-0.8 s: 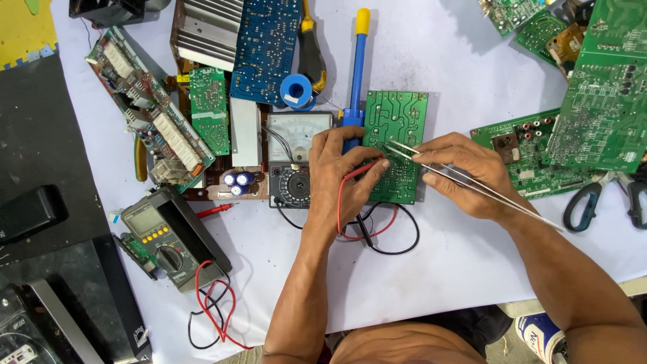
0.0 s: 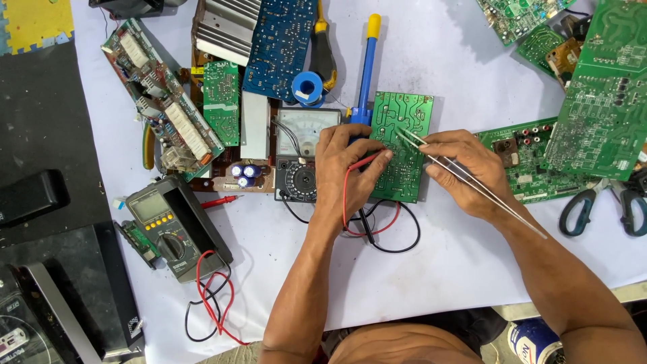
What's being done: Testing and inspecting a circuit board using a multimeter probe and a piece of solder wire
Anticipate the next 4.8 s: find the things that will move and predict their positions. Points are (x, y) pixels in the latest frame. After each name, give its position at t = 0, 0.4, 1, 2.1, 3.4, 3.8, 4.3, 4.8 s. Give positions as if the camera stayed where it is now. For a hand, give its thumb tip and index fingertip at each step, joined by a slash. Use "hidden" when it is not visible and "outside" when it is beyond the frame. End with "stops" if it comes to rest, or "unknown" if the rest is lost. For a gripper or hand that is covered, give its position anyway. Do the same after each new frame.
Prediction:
left hand: (389, 153)/(383, 148) (392, 156)/(383, 151) (389, 147)/(383, 144) (392, 144)/(384, 140) (386, 140)/(382, 136) (393, 148)/(387, 145) (393, 150)/(385, 147) (385, 141)/(380, 139)

